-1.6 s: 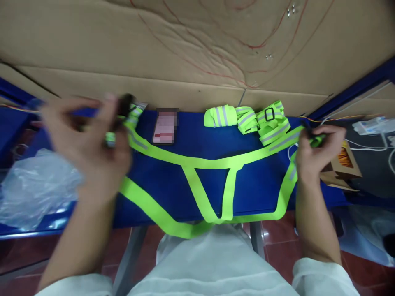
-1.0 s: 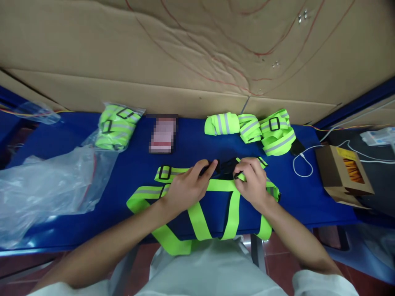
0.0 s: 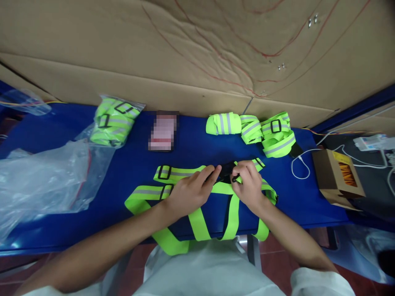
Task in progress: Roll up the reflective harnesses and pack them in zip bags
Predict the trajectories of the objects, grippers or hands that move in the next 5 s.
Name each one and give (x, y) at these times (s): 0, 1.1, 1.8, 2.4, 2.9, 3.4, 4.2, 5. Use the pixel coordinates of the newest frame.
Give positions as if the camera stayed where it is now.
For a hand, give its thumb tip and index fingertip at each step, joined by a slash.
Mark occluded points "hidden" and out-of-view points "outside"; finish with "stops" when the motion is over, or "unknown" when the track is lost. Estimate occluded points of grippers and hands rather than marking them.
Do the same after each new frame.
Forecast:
neon green reflective harness: (218, 187) (219, 189) (219, 191) (215, 193) (214, 194) (214, 196) (214, 202) (208, 206)
left hand: (206, 181)/(219, 169) (214, 185)/(222, 172) (221, 186)/(213, 159) (209, 179)/(210, 155) (220, 185)/(216, 158) (219, 182)/(215, 176) (220, 193)/(217, 183) (214, 191)/(214, 185)
right hand: (238, 176)/(232, 176) (224, 180)/(223, 176) (229, 175)/(236, 160) (226, 185)/(224, 157) (224, 183)/(226, 172) (231, 188)/(224, 170) (228, 197)/(223, 182) (232, 190)/(227, 165)

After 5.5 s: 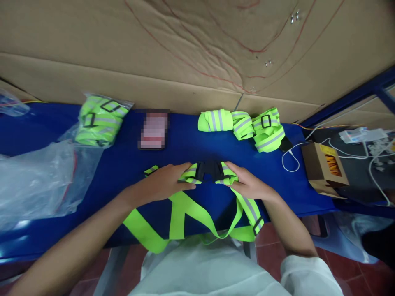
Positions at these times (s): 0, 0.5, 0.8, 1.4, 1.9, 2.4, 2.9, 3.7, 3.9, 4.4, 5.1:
neon green reflective harness: (201, 206) (224, 245) (211, 204) (210, 189) (213, 190) (208, 196) (207, 201) (208, 196) (207, 193) (211, 194) (211, 190)
left hand: (196, 185)/(193, 175) outside/(196, 265) (200, 213)/(209, 202) (216, 170)/(220, 171) (209, 166)/(213, 173) (216, 180)/(215, 169) (219, 195)/(219, 189) (219, 201)/(221, 200) (219, 199)/(221, 196) (221, 208)/(227, 196) (222, 202)/(221, 202)
right hand: (224, 182)/(215, 170) (265, 249)/(254, 237) (243, 184)/(230, 196) (230, 151)/(215, 162) (218, 160)/(207, 164) (212, 169)/(203, 170) (214, 175)/(217, 180) (217, 169)/(212, 162) (207, 199)/(201, 175) (211, 177)/(216, 183) (219, 167)/(213, 166)

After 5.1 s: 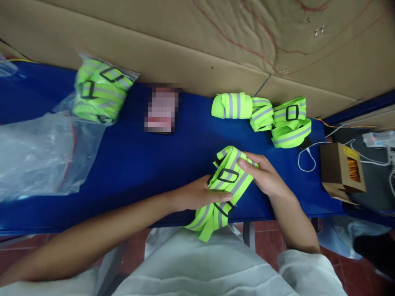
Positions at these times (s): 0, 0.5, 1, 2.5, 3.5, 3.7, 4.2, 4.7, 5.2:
neon green reflective harness: (223, 184) (224, 187) (222, 188) (219, 188) (221, 196) (223, 190) (229, 184) (226, 183) (232, 182)
left hand: (235, 199)/(232, 197) (237, 200)/(226, 202) (235, 199)/(230, 198) (231, 216)/(229, 204) (235, 211)/(241, 200) (234, 216)/(243, 201) (225, 188)/(218, 193) (233, 195)/(236, 193) (234, 204)/(233, 196)
right hand: (236, 161)/(227, 158) (232, 161)/(220, 162) (231, 166)/(220, 152) (218, 205)/(215, 159) (222, 177)/(217, 160) (228, 171)/(222, 154) (237, 168)/(228, 154) (230, 163)/(225, 150) (241, 160)/(237, 144)

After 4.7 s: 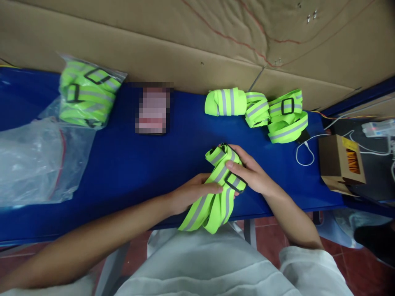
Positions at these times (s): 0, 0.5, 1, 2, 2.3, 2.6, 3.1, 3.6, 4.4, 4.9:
neon green reflective harness: (221, 183) (228, 181) (223, 178) (217, 182) (217, 181) (222, 178) (222, 179) (215, 177) (219, 185) (214, 178)
left hand: (229, 194)/(232, 192) (230, 203)/(230, 195) (223, 196)/(217, 199) (229, 198)/(220, 198) (227, 195)/(227, 197) (227, 197)/(227, 199) (225, 197)/(224, 201) (225, 187)/(220, 196) (226, 202)/(228, 203) (225, 192)/(224, 186)
right hand: (224, 162)/(220, 148) (235, 158)/(232, 142) (234, 154)/(226, 145) (219, 169)/(219, 149) (222, 168)/(219, 156) (231, 163)/(223, 158) (232, 157)/(220, 153) (221, 173)/(219, 167) (221, 167)/(222, 162) (208, 187)/(211, 159)

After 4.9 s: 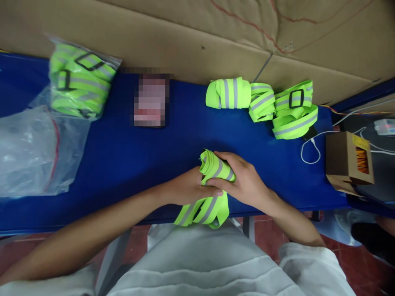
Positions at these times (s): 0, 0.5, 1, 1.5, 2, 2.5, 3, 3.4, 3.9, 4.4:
neon green reflective harness: (214, 174) (213, 181) (222, 173) (223, 171) (223, 170) (225, 170) (222, 175) (223, 173) stops
left hand: (225, 190)/(224, 183) (225, 195)/(228, 188) (232, 194)/(231, 188) (233, 181)/(230, 187) (220, 176)/(221, 188) (227, 173)/(228, 179) (235, 199)/(233, 185) (233, 198)/(234, 186) (231, 202)/(237, 190) (233, 206)/(234, 193)
right hand: (208, 184)/(211, 155) (214, 174)/(212, 163) (225, 161)/(229, 165) (231, 153)/(234, 157) (235, 149)/(239, 154) (235, 150)/(237, 153) (225, 169)/(227, 157) (226, 164)/(228, 163) (225, 163)/(226, 156) (228, 163)/(230, 155)

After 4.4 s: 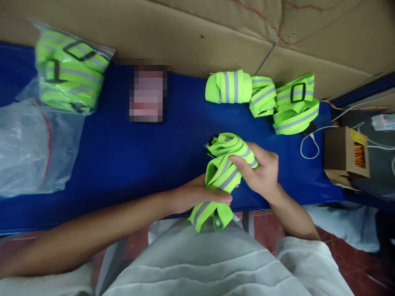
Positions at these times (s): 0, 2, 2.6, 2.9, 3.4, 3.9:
neon green reflective harness: (225, 166) (214, 170) (218, 164) (221, 162) (226, 158) (221, 162)
right hand: (229, 158)/(231, 150) (212, 199)/(211, 144) (218, 169)/(224, 145) (234, 150)/(228, 147) (240, 142)/(222, 141) (235, 151)/(226, 138)

